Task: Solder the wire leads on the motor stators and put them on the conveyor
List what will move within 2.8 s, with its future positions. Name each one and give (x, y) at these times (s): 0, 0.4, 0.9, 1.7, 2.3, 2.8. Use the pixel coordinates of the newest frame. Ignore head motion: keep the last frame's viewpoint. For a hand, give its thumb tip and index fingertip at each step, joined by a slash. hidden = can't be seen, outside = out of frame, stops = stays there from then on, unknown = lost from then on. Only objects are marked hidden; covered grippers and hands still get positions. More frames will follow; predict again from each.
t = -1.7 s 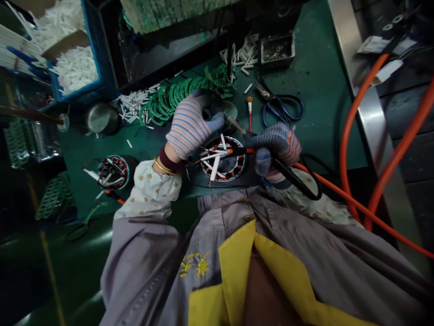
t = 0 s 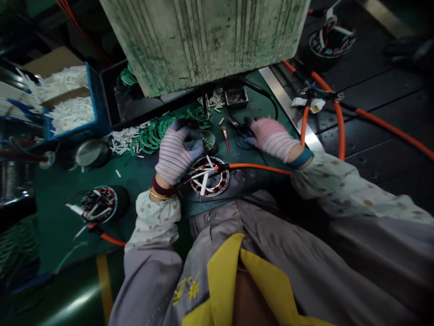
motor stator with orange cable: (210, 177) (210, 177) (210, 177) (210, 177) (219, 179) (237, 169)
dark-handled scissors: (241, 130) (222, 157) (220, 154) (231, 157) (239, 129) (239, 129)
blue-capped marker pen: hidden hidden hidden hidden (188, 173) (178, 165)
left hand: (199, 142)/(195, 141) (197, 150)/(192, 149) (200, 148)/(198, 149) (207, 149)/(202, 147) (188, 174)/(189, 165) (178, 165)/(182, 158)
right hand: (242, 137)/(244, 127) (229, 162)/(222, 150) (227, 159)/(220, 146) (227, 161)/(220, 152) (228, 187)/(214, 187) (239, 185)/(235, 171)

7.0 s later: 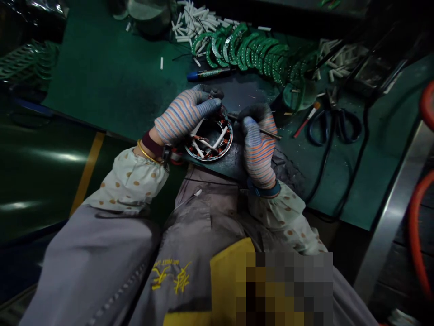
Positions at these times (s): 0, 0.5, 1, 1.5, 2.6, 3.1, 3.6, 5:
left hand: (227, 100)/(219, 113) (219, 101)/(216, 115) (224, 100)/(214, 118) (220, 99)/(214, 117) (222, 95)/(215, 119) (208, 72)/(205, 94) (186, 106)/(184, 111) (208, 97)/(208, 103)

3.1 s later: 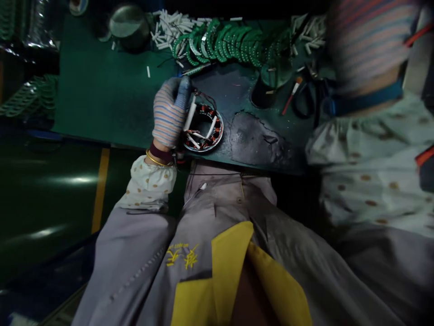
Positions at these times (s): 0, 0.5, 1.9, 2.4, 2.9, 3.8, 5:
motor stator with orange cable: (203, 128) (201, 127) (196, 130) (193, 129) stops
left hand: (186, 69)/(191, 92) (174, 104)/(174, 111) (193, 93)/(194, 99) outside unknown

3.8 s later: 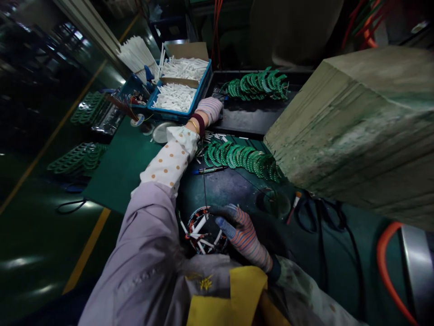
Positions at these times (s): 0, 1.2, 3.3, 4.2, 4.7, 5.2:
left hand: (228, 115)/(220, 114) (224, 112)/(224, 109) (220, 115)/(218, 111) (225, 86)/(216, 73) (219, 76)/(208, 59) (224, 76)/(225, 72)
right hand: (213, 218)/(207, 214) (214, 218)/(208, 213) (215, 215)/(210, 207) (222, 216)/(220, 204) (222, 226)/(222, 213) (235, 228)/(231, 217)

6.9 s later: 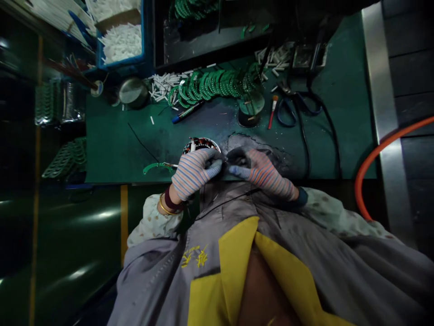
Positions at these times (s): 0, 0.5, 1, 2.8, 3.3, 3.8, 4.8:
motor stator with orange cable: (202, 152) (202, 147) (202, 147) (201, 150) (200, 149) (199, 151) (185, 159)
left hand: (218, 161)/(220, 160) (218, 156)/(216, 158) (219, 156)/(217, 159) (222, 157)/(225, 155) (222, 157)/(224, 156) (222, 157)/(223, 157) (194, 177)/(183, 165)
right hand: (224, 166)/(223, 160) (219, 160)/(219, 159) (221, 154)/(221, 160) (230, 161)/(223, 158) (232, 158)/(226, 153) (225, 157)/(224, 163) (191, 171)/(191, 147)

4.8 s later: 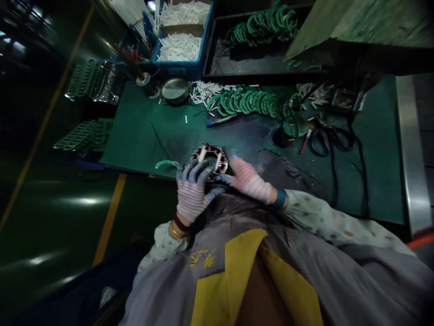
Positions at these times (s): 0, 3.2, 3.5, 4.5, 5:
motor stator with orange cable: (210, 162) (141, 130) stops
motor stator with orange cable: hidden hidden (296, 177) (275, 176) (299, 173)
left hand: (214, 182)/(206, 168) (180, 115)/(174, 117) (180, 115)/(175, 115) (287, 149)/(278, 151) (320, 107)/(299, 120)

